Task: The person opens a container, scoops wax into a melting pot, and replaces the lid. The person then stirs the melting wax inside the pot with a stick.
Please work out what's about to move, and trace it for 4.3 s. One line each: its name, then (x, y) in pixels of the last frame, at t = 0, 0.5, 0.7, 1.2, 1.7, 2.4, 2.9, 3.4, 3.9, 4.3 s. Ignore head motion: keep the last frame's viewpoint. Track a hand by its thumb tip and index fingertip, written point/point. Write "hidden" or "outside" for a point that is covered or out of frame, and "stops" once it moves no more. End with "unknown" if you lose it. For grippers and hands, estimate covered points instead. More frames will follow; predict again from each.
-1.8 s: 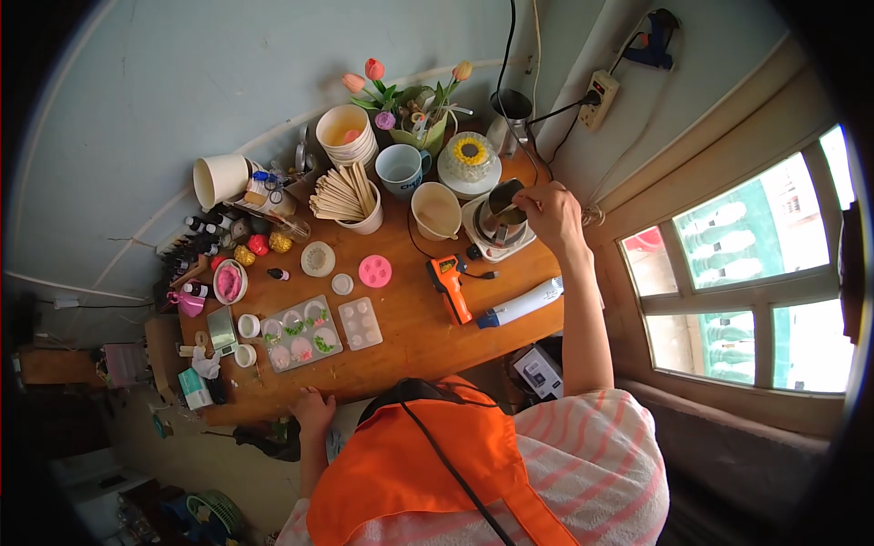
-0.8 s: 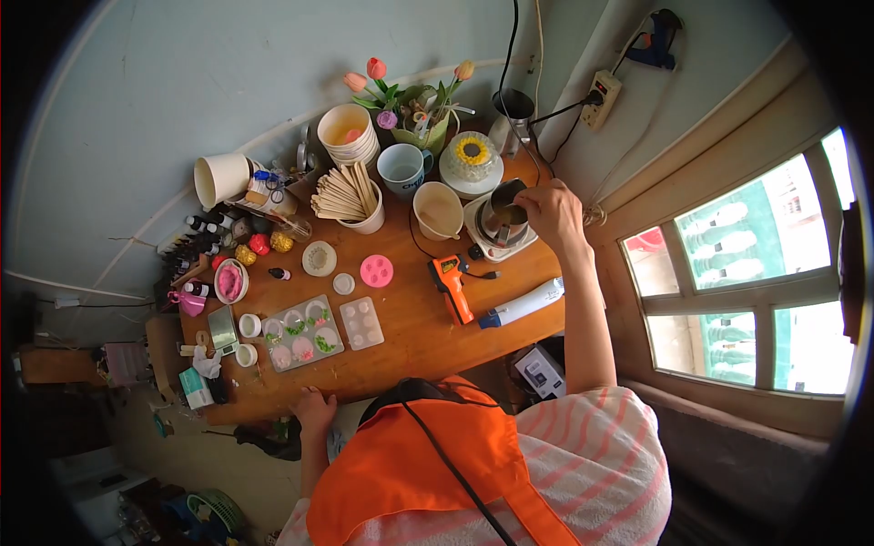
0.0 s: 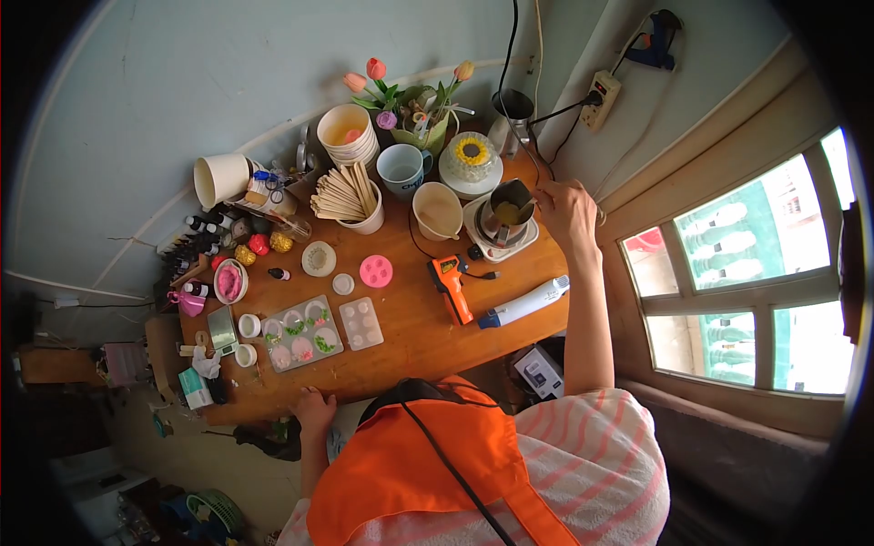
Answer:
wooden stirring stick: (529, 203) (518, 199) (508, 198) (504, 201) (508, 201) (511, 209) (520, 209) (510, 205) (518, 209) (517, 206)
right hand: (540, 193)/(541, 190) (535, 190)/(535, 186) (522, 191)/(520, 186) (516, 195)/(514, 191) (522, 192)/(520, 189) (525, 200)/(522, 197) (532, 196)/(533, 193) (523, 201)/(522, 198) (536, 199)/(534, 193) (532, 199)/(531, 194)

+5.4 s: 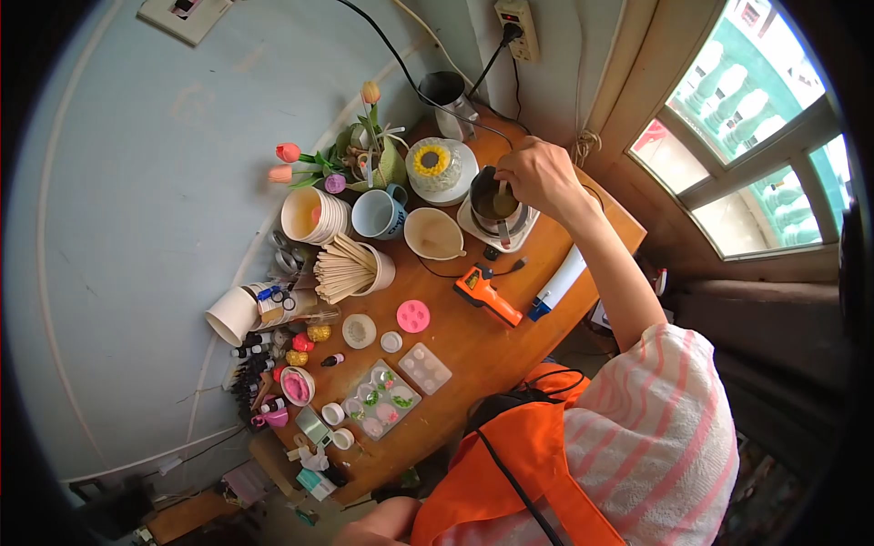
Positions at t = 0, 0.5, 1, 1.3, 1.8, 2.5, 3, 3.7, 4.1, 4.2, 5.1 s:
wooden stirring stick: (503, 187) (499, 177) (498, 190) (497, 193) (491, 200) (483, 198) (489, 196) (484, 189) (489, 187) (488, 186) (498, 194)
left hand: outside outside outside outside/(248, 454) outside/(261, 519) outside/(320, 529) (436, 451)/(409, 447) unknown

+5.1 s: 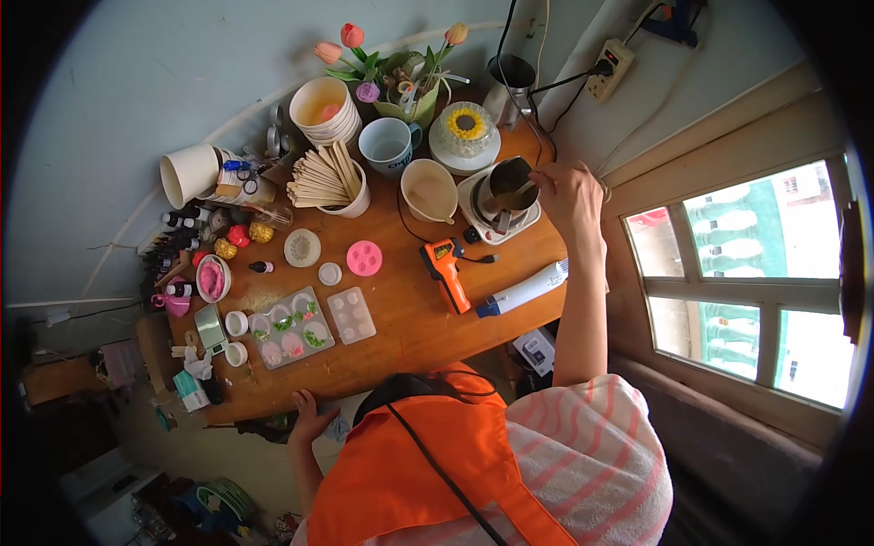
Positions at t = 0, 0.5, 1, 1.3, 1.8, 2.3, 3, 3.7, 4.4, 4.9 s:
wooden stirring stick: (524, 187) (519, 176) (522, 190) (524, 176) (515, 183) (513, 192) (520, 179) (505, 184) (527, 190) (520, 185)

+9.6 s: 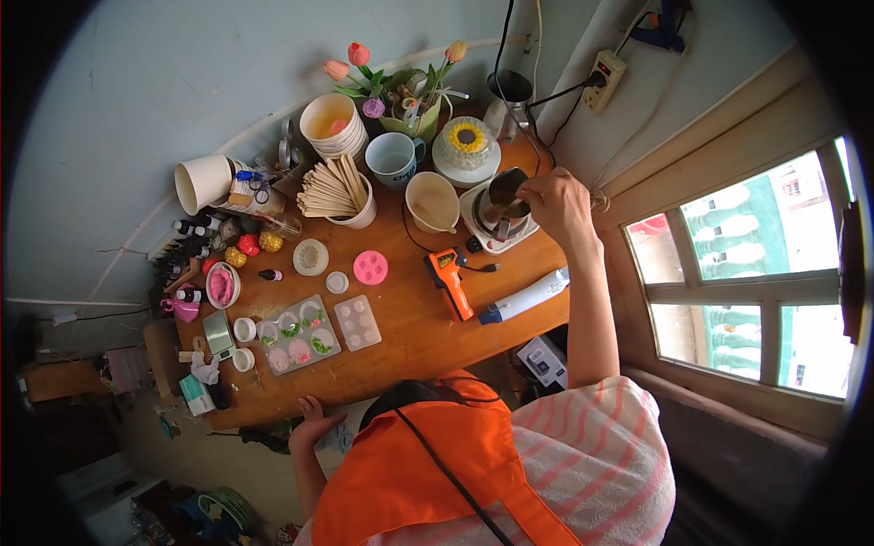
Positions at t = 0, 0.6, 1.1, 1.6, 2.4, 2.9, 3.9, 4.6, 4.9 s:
right hand: (525, 191)/(523, 188) (525, 193)/(522, 189) (540, 184)/(541, 181) (532, 196)/(529, 193) (544, 193)/(542, 186) (538, 218)/(536, 212) (531, 192)/(529, 190) stops

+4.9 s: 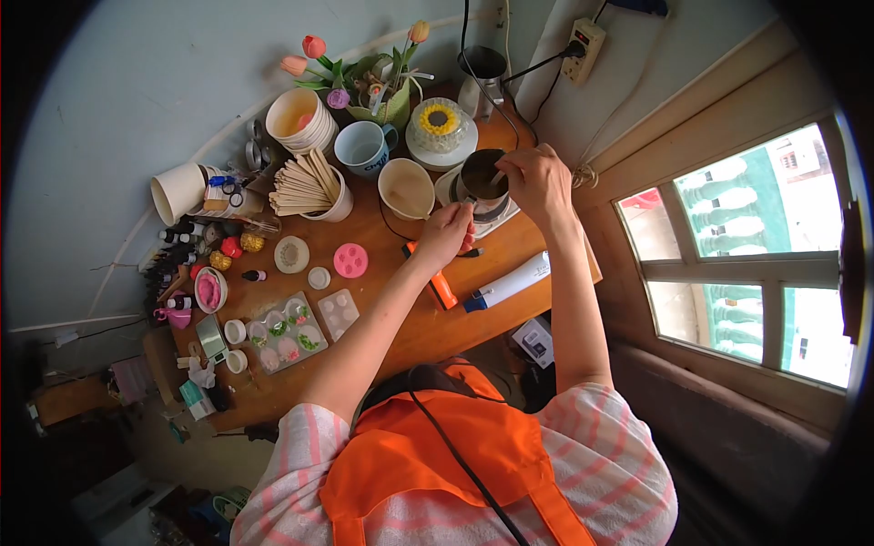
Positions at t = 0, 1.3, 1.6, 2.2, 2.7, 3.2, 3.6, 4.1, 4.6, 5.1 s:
wooden stirring stick: (497, 177) (501, 166) (496, 171) (500, 178) (481, 185) (487, 176) (488, 180) (508, 164) (498, 167) (493, 177)
left hand: (470, 202)/(471, 225) (470, 202)/(471, 226) (470, 202)/(472, 226) (471, 202)/(470, 226) (471, 202)/(473, 224) (472, 202)/(474, 224) (473, 201)/(474, 223) (436, 289)/(429, 291) (437, 331)/(419, 330) (444, 331)/(420, 321)
right hand: (506, 167)/(502, 164) (522, 158)/(522, 155) (515, 161)/(514, 158) (508, 170)/(505, 167) (500, 173)/(496, 170) (503, 169)/(499, 166) (503, 170)/(501, 167) (533, 154)/(533, 149) (515, 160)/(515, 155) (505, 169)/(502, 166)

